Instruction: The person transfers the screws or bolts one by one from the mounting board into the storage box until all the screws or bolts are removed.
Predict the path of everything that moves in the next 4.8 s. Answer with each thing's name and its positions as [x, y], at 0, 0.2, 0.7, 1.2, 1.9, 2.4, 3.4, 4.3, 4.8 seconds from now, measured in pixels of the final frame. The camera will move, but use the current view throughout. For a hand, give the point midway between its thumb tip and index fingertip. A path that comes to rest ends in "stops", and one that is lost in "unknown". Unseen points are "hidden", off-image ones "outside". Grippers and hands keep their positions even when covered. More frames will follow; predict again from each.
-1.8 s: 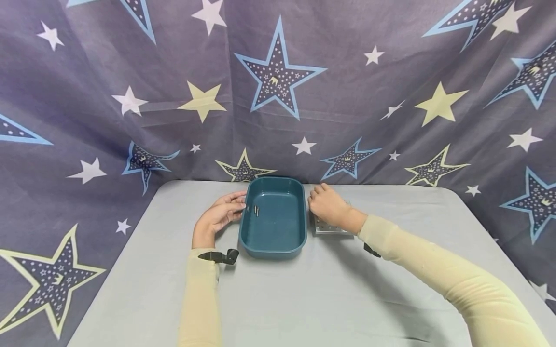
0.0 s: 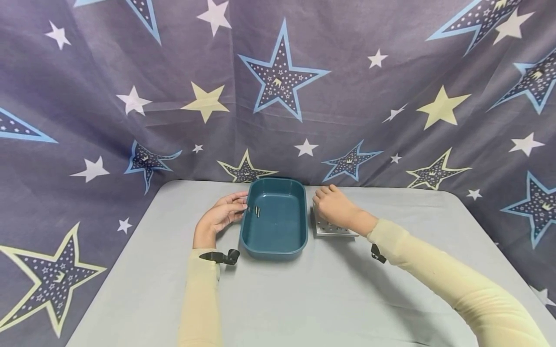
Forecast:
small silver screw: hidden hidden hidden hidden [300, 191] [285, 187] [267, 198] [264, 206] [264, 209]
right hand: [312, 204] [312, 205] [311, 203] [312, 196] [296, 185] [280, 181] [261, 191] [257, 198] [257, 201]

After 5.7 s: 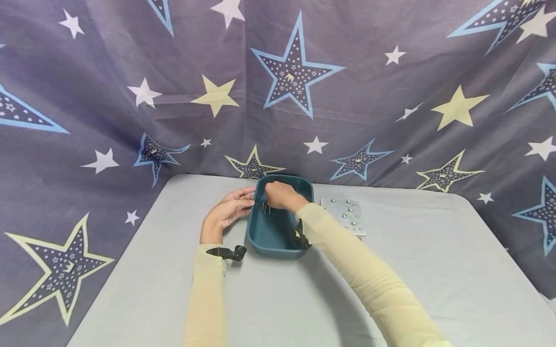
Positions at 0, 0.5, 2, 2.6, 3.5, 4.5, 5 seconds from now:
right hand: [263, 201] [263, 201] [261, 200] [260, 187] [320, 205] [339, 223] [338, 222]

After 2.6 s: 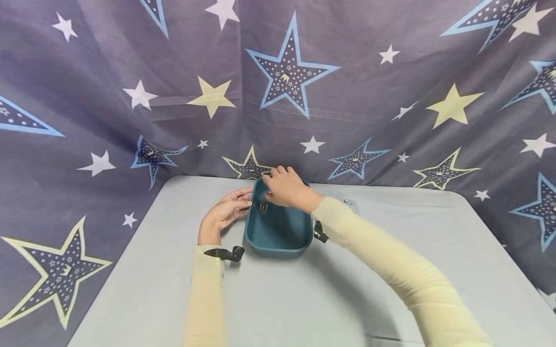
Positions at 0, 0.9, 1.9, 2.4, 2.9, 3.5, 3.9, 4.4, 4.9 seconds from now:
right hand: [257, 187] [317, 205] [336, 222] stops

